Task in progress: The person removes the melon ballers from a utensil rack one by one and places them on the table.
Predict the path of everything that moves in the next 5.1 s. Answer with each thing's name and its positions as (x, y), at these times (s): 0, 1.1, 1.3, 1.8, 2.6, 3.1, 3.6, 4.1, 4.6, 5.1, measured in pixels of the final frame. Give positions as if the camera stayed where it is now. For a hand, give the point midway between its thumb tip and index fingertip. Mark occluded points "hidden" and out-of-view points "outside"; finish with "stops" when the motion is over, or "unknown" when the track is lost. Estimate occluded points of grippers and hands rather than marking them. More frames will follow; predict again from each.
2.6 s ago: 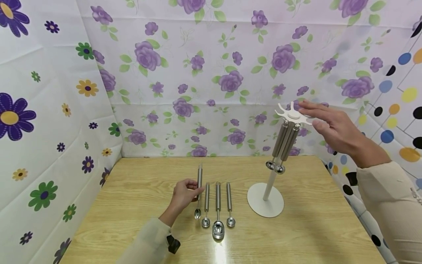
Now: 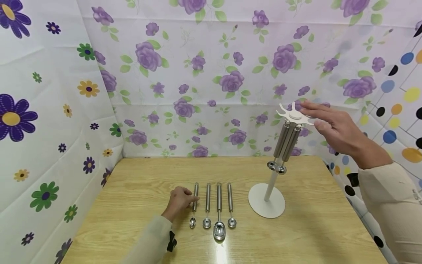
left hand: (194, 194) (209, 174) (212, 171) (220, 164) (241, 152) (254, 145) (264, 139) (272, 138) (275, 140) (268, 139)

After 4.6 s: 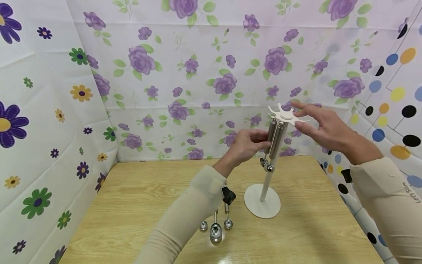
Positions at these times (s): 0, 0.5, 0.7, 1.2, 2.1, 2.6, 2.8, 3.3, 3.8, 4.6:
steel melon baller with round scoop: (270, 140) (263, 140) (262, 139) (254, 142) (235, 154) (225, 161) (222, 163) (213, 168) (207, 174) (192, 184)
left hand: (267, 140) (261, 139) (260, 138) (253, 141) (234, 152) (225, 158) (222, 160) (214, 164) (208, 168) (192, 177)

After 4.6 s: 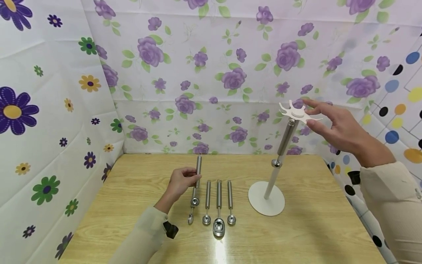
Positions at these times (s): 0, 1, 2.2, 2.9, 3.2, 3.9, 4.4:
steel melon baller with round scoop: (198, 180) (183, 193) (181, 198) (181, 198) (180, 199) (188, 195) (188, 195)
left hand: (198, 172) (185, 185) (182, 192) (182, 192) (182, 193) (193, 180) (205, 172)

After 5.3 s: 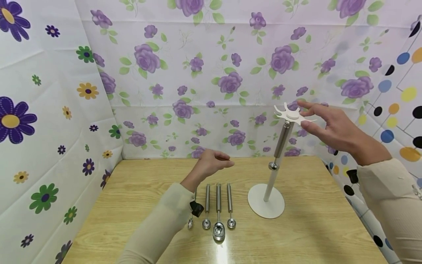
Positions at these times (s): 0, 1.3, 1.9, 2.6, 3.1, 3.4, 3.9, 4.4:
steel melon baller with round scoop: (280, 144) (280, 144) (281, 145) (278, 147) (275, 148) (263, 150) (238, 158) (218, 164)
left hand: (229, 161) (270, 146) (280, 146) (276, 149) (273, 149) (262, 151) (236, 158) (217, 162)

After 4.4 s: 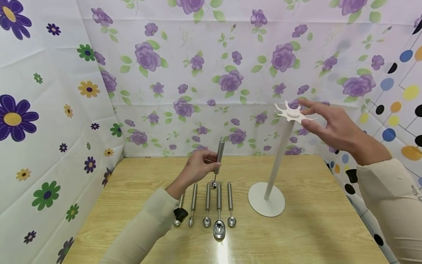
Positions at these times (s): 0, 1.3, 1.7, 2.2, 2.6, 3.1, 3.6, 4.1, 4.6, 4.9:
steel melon baller with round scoop: (218, 162) (186, 177) (176, 186) (170, 194) (169, 199) (169, 199) (168, 200) (169, 201) stops
left hand: (218, 161) (186, 173) (177, 180) (171, 188) (170, 191) (169, 193) (168, 194) (171, 196) stops
right hand: (296, 121) (297, 120) (296, 120) (298, 118) (303, 115) (301, 114) (304, 114) (304, 115) (304, 116) (309, 116)

